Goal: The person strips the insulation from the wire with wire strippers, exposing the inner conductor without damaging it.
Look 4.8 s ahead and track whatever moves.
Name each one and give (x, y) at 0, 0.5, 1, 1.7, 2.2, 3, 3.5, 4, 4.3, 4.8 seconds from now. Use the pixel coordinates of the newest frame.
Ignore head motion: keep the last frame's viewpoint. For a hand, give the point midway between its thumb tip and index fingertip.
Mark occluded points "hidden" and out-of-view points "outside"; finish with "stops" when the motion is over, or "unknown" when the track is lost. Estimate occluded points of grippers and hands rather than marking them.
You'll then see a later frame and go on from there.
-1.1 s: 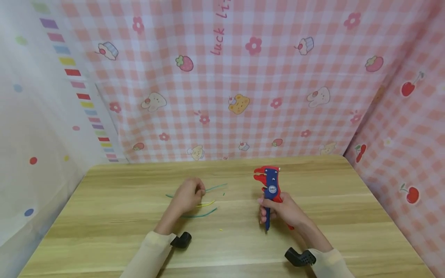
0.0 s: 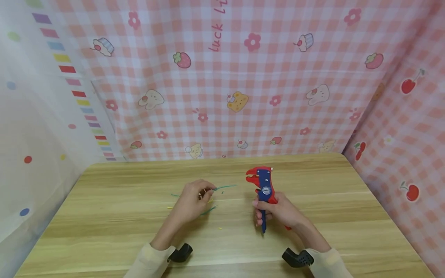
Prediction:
red and blue wire stripper: (266, 192) (263, 195) (262, 197) (262, 199) (261, 199) (261, 198) (259, 199) stops
right hand: (251, 201) (249, 206) (248, 210) (248, 211) stops

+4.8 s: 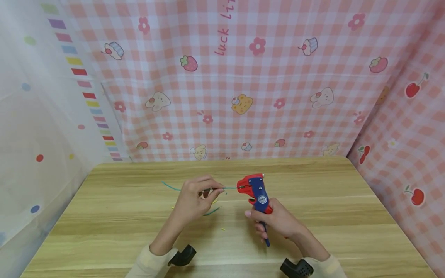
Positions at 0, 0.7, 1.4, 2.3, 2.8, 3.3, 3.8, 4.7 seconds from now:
red and blue wire stripper: (262, 202) (262, 198) (270, 193) (277, 190) (283, 188) (285, 192) (289, 195) (291, 195)
green wire: (204, 190) (203, 190) (203, 190) (189, 192) (187, 190) (186, 194) stops
left hand: (223, 188) (220, 187) (217, 188) (205, 188) (199, 188) (198, 190) stops
right hand: (249, 213) (247, 209) (253, 201) (259, 198) (265, 195) (271, 200) (279, 201) (287, 204)

